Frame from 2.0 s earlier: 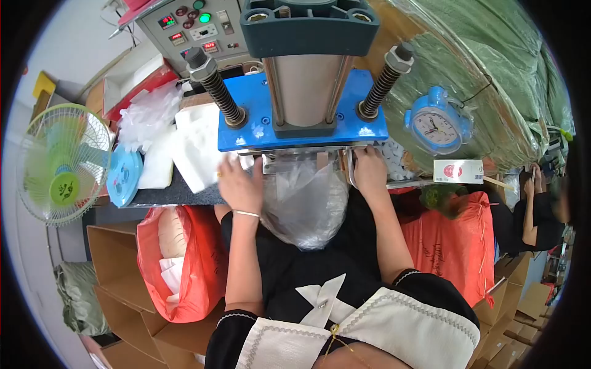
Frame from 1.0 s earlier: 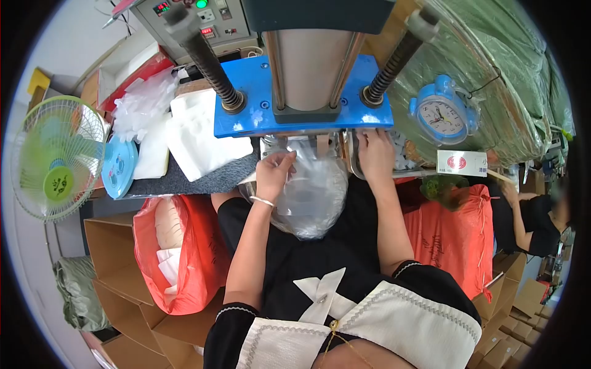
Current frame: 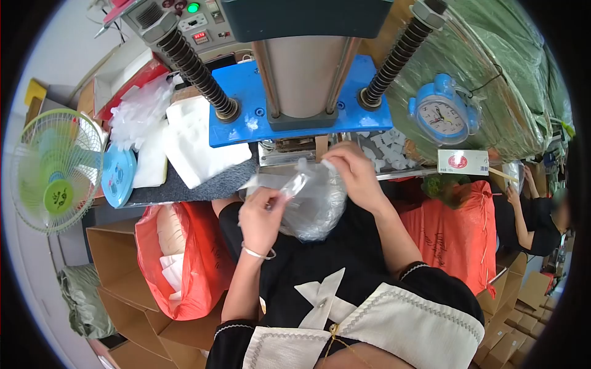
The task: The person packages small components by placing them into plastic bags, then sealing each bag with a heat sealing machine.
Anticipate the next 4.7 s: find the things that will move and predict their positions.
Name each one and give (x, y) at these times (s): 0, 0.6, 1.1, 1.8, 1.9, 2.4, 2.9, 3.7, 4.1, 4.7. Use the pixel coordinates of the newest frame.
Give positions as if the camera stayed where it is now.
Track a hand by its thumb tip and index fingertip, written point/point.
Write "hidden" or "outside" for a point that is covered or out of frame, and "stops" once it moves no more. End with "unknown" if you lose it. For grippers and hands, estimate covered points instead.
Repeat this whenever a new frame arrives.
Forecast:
clear plastic pouch: (291, 189) (305, 182) (298, 181) hidden hidden hidden hidden hidden hidden hidden
clear plastic pouch: hidden hidden (228, 181) (305, 193) (303, 185) (297, 181) hidden hidden hidden hidden
clear plastic pouch: hidden hidden hidden hidden hidden (230, 174) (304, 191) (300, 183) hidden hidden
clear plastic pouch: hidden hidden hidden hidden hidden hidden hidden hidden (292, 183) (305, 185)
left hand: (286, 197)/(277, 198) (290, 158)/(292, 172) (247, 187)/(239, 179) (293, 178)/(294, 184) (289, 162)/(291, 168) (254, 189)/(243, 177) (295, 193)/(292, 193) (252, 166)/(226, 152) (283, 195)/(272, 198) (292, 160)/(294, 166)
right hand: (334, 161)/(329, 157) (365, 134)/(365, 124) (363, 137)/(366, 132) (332, 148)/(328, 142) (355, 141)/(354, 135) (356, 139)/(363, 128) (320, 167)/(311, 164) (362, 140)/(362, 131) (323, 168)/(314, 163) (369, 172)/(368, 161)

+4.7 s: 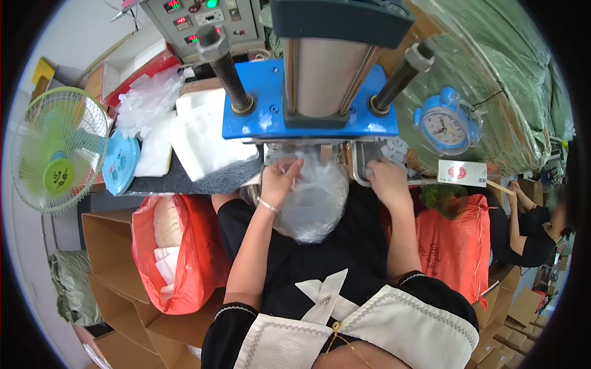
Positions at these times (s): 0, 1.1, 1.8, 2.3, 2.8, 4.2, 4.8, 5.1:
clear plastic pouch: hidden (312, 194) (302, 184) hidden hidden hidden hidden hidden
clear plastic pouch: hidden hidden (230, 183) (302, 197) (308, 186) hidden hidden hidden
clear plastic pouch: hidden hidden hidden hidden hidden (305, 194) (302, 182) (302, 182)
left hand: (297, 161)/(298, 166) (304, 182)/(302, 187) (250, 185)/(244, 187) (304, 190)/(302, 192) (295, 161)/(296, 168) (309, 186)/(307, 189) (259, 162)/(233, 149) (251, 186)/(248, 188)
right hand: (371, 177)/(371, 167) (324, 161)/(322, 152) (370, 146)/(369, 142) (312, 164)/(311, 161) (361, 150)/(364, 144) (316, 162)/(320, 152) (363, 148)/(364, 145) (360, 161)/(361, 152)

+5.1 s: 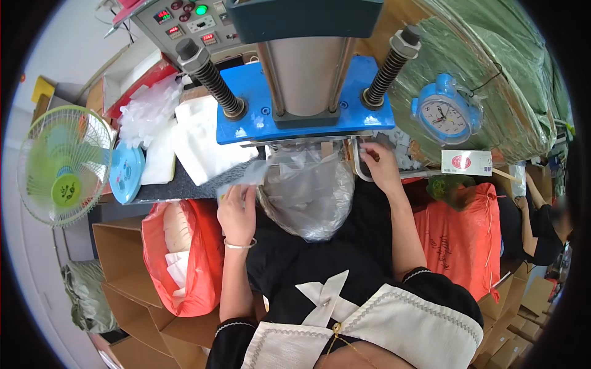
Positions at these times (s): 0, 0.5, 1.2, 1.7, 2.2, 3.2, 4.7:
clear plastic pouch: (244, 181) (309, 192) (306, 180) hidden hidden hidden hidden
clear plastic pouch: hidden hidden (241, 171) (309, 191) (306, 181) hidden hidden
left hand: (253, 188)/(250, 190) (305, 188)/(303, 186) (261, 186)/(250, 175) (302, 186)/(299, 188) (261, 159)/(240, 147) (302, 159)/(300, 170) (304, 183)/(304, 185)
right hand: (362, 156)/(362, 147) (318, 159)/(314, 151) (368, 134)/(370, 130) (312, 158)/(306, 149) (366, 138)/(364, 128) (370, 136)/(372, 128) (319, 158)/(320, 157)

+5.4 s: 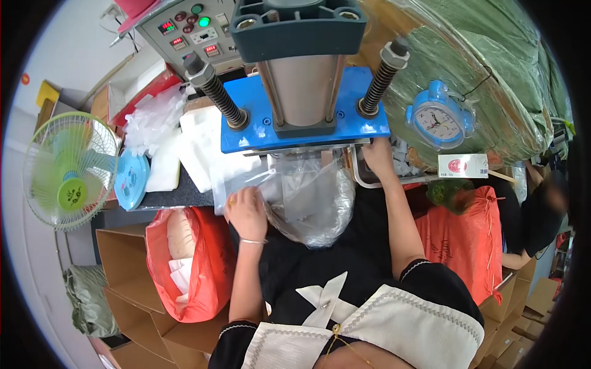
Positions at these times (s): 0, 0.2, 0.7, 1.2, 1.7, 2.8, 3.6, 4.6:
clear plastic pouch: (243, 180) (282, 193) (315, 199) (307, 188) hidden hidden hidden hidden
clear plastic pouch: hidden hidden hidden hidden hidden (295, 193) (313, 189) hidden
small white plastic spout: hidden (347, 165) (314, 160) hidden hidden hidden hidden hidden
left hand: (259, 195)/(253, 188) (276, 202)/(270, 201) (304, 187)/(305, 192) (266, 176)/(241, 163) (301, 199)/(295, 200) (281, 201)/(272, 202) (301, 174)/(294, 177) (304, 187)/(304, 191)
right hand: (366, 138)/(366, 133) (351, 163)/(348, 157) (328, 160)/(326, 150) (362, 150)/(366, 142) (322, 169)/(314, 157) (340, 168)/(341, 156) (364, 152)/(364, 141) (327, 163)/(328, 154)

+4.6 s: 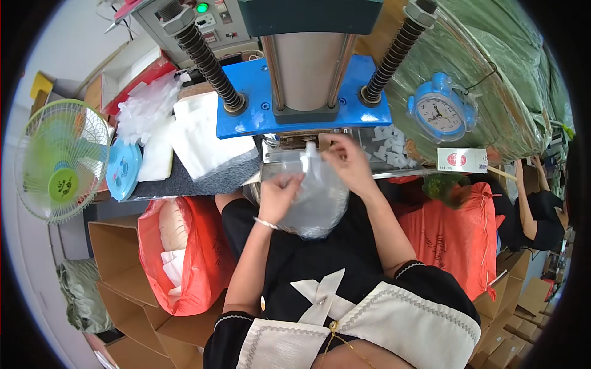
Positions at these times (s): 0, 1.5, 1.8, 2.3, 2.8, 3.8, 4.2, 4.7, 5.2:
clear plastic pouch: hidden (306, 193) (310, 179) (304, 176) hidden hidden hidden hidden hidden
clear plastic pouch: hidden hidden hidden (238, 169) (308, 188) (305, 177) hidden hidden hidden
clear plastic pouch: hidden hidden hidden hidden hidden (238, 172) (311, 185) stops
left hand: (300, 177)/(300, 181) (310, 185)/(309, 187) (296, 156)/(297, 164) (259, 186)/(251, 175) (297, 184)/(294, 187) (256, 188)/(252, 179) (302, 192)/(297, 189) (302, 182)/(302, 182) (301, 182)/(299, 183)
right hand: (325, 152)/(326, 143) (315, 165)/(312, 156) (358, 132)/(359, 123) (366, 131)/(364, 129) (318, 156)/(308, 148) (364, 134)/(369, 127) (329, 149)/(330, 140) (327, 143)/(329, 137) (325, 146)/(327, 140)

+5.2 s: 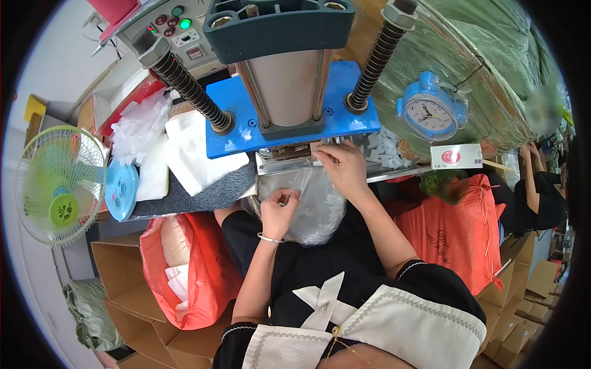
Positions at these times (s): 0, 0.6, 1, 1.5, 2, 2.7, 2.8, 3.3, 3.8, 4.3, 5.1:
clear plastic pouch: hidden hidden hidden (279, 183) (299, 198) (299, 186) (299, 186) (299, 186) hidden hidden hidden
clear plastic pouch: hidden hidden hidden hidden hidden hidden hidden (269, 189) (307, 196) (298, 184) hidden
small white plastic spout: hidden hidden hidden hidden hidden hidden hidden (338, 159) (303, 160) hidden hidden
left hand: (296, 191)/(294, 193) (286, 167)/(288, 173) (255, 179)/(231, 167) (262, 194)/(259, 197) (292, 202)/(291, 202) (272, 173)/(256, 169) (249, 167)/(217, 150) (265, 201)/(261, 204) (294, 186)/(295, 190) (251, 168)/(221, 156) (294, 191)/(291, 193)
right hand: (317, 155)/(319, 149) (357, 137)/(357, 128) (357, 135)/(360, 127) (323, 166)/(316, 150) (303, 173)/(296, 164) (357, 148)/(357, 140) (356, 141)/(353, 135) (343, 159)/(340, 151) (314, 163)/(316, 151) (357, 147)/(357, 139) (304, 163)/(303, 156)

